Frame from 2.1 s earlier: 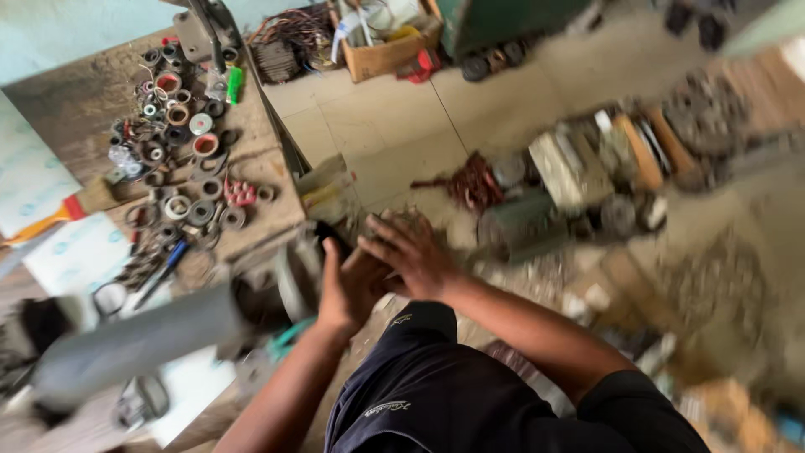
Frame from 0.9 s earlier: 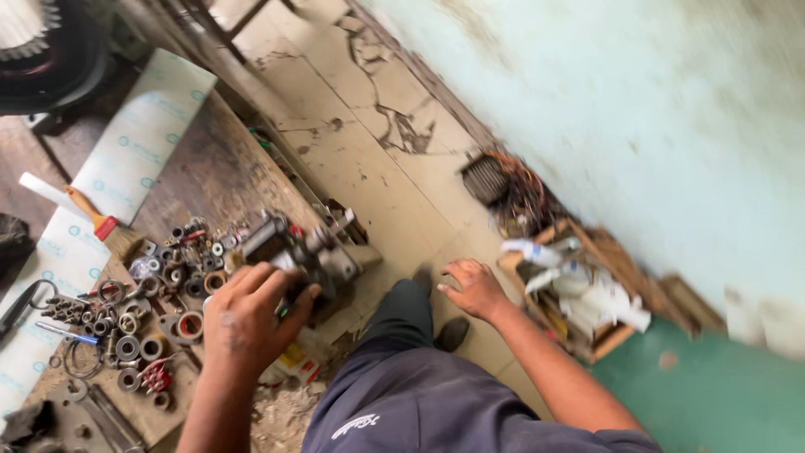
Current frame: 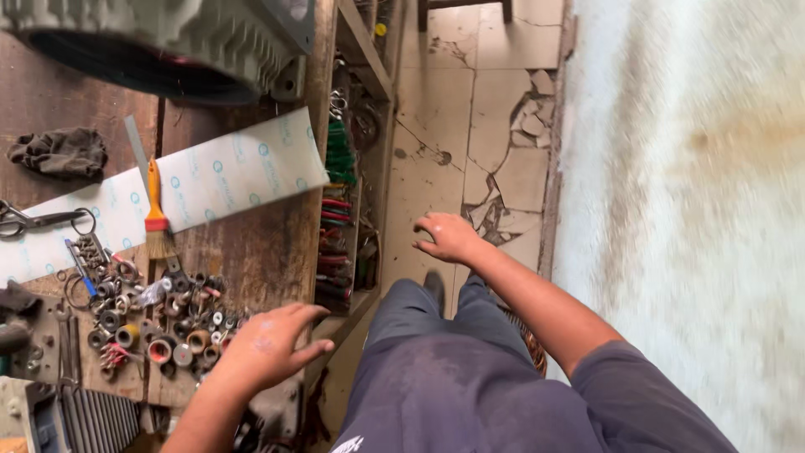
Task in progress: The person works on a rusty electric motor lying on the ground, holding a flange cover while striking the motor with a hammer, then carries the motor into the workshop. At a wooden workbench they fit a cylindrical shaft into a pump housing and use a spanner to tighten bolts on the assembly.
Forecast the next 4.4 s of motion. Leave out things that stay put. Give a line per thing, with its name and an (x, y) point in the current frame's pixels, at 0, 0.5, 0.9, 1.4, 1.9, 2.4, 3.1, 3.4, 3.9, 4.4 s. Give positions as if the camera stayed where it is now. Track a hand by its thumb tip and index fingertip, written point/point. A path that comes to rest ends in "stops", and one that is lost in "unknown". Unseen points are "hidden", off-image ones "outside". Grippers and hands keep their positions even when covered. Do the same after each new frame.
silver ring spanner: hidden hidden hidden hidden hidden hidden hidden (368, 120) (454, 110) (298, 283)
left hand: (328, 344)/(322, 309) (402, 193)/(392, 173) (358, 156)/(328, 141) (353, 167)/(328, 148) (357, 171)/(332, 171) (359, 171)/(332, 172) (358, 171)/(328, 159) (356, 168)/(328, 151) (374, 133)/(379, 121) (289, 387)/(281, 378)
right hand: (416, 246)/(419, 230) (384, 160)/(385, 151) (353, 122)/(348, 109) (337, 114)/(330, 108) (339, 110)/(337, 104) (334, 119)/(341, 113) (331, 108)/(327, 102) (384, 124)/(381, 125) (511, 76)/(499, 87) (326, 191)/(299, 197)

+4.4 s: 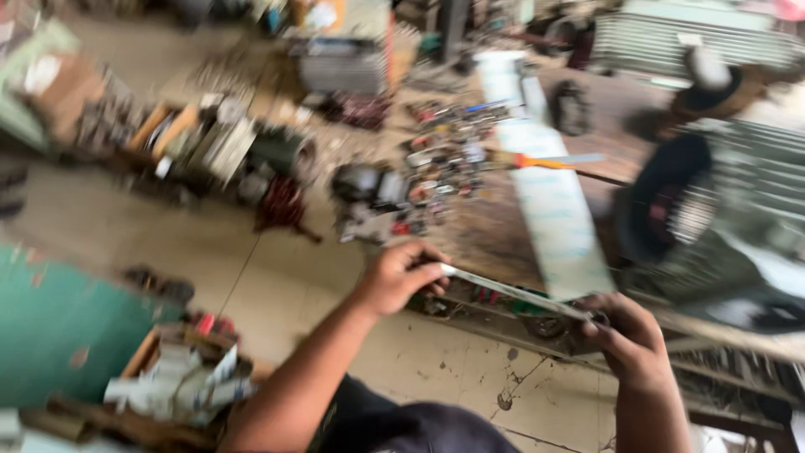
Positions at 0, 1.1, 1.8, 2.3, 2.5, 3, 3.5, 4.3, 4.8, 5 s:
silver ring spanner: (516, 293) (295, 83) (341, 32) (457, 31) (491, 35) (589, 65) (627, 60) (599, 128) (616, 108) (616, 105)
rusty pump housing with shaft and blue hose: (720, 88) (720, 88) (720, 88) (720, 88) (720, 88) (720, 88) (720, 88) (740, 93) (728, 84) (726, 85)
left hand: (439, 270)/(444, 263) (286, 124)/(283, 127) (320, 40)/(321, 44) (426, 17)/(425, 21) (457, 26)/(456, 30) (572, 41)/(570, 46) (663, 95)/(661, 107) (794, 137)/outside (764, 102)/(786, 113) (770, 101)/(791, 112)
right hand: (586, 331)/(579, 307) (297, 97)/(287, 93) (337, 34)/(338, 33) (450, 31)/(455, 36) (485, 34)/(488, 41) (590, 58)/(587, 66) (610, 49)/(621, 63) (593, 121)/(596, 123) (611, 108)/(613, 102) (613, 107)/(615, 100)

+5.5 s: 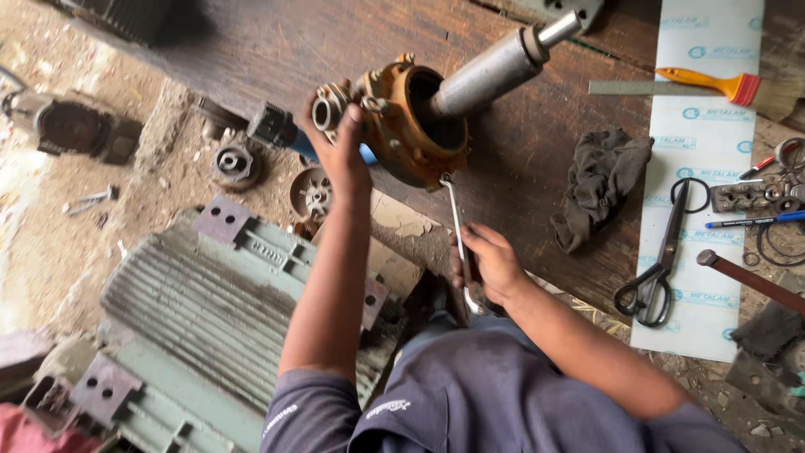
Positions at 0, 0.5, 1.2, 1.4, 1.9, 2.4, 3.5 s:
silver ring spanner: (459, 239) (484, 236) (470, 228) (469, 226) (472, 226) (485, 206) (470, 206)
rusty pump housing with shaft and blue hose: (415, 123) (422, 122) (414, 124) (414, 121) (414, 119) (417, 106) (418, 109)
left hand: (354, 112)/(323, 90) (400, 118)/(376, 90) (395, 119)/(366, 94) (395, 116)/(364, 86) (397, 121)/(369, 68) (396, 110)/(362, 59) (394, 72)/(350, 65)
right hand: (464, 229)/(454, 240) (487, 224)/(478, 243) (460, 248)/(469, 243) (460, 248)/(468, 242) (462, 254)/(471, 246) (474, 229)/(484, 219) (474, 243)/(484, 210)

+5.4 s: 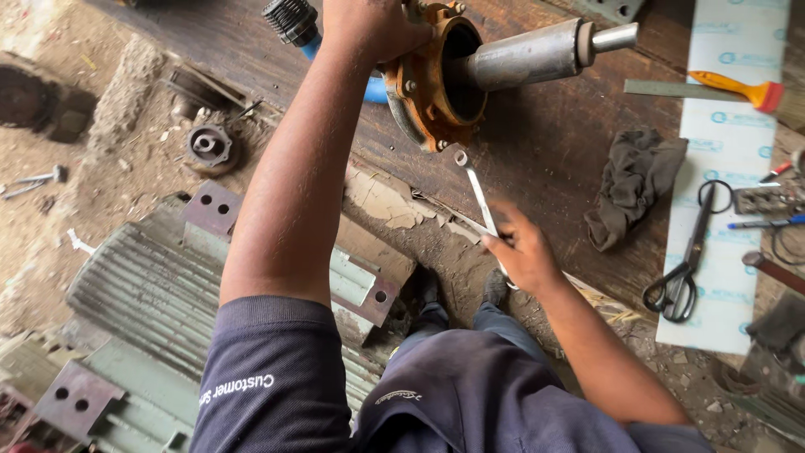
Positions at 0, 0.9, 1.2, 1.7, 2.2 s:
silver ring spanner: (485, 214) (473, 118) (458, 157) (497, 187) (500, 184)
rusty pump housing with shaft and blue hose: (440, 78) (468, 70) stops
left hand: (428, 31)/(400, 8) (469, 16)/outside (470, 17)/outside (466, 25)/(453, 4) (470, 22)/(458, 1)
right hand: (486, 238)/(487, 201) (449, 122)/(461, 124) (444, 161)/(448, 159) (493, 218)/(489, 206) (497, 208)/(493, 199)

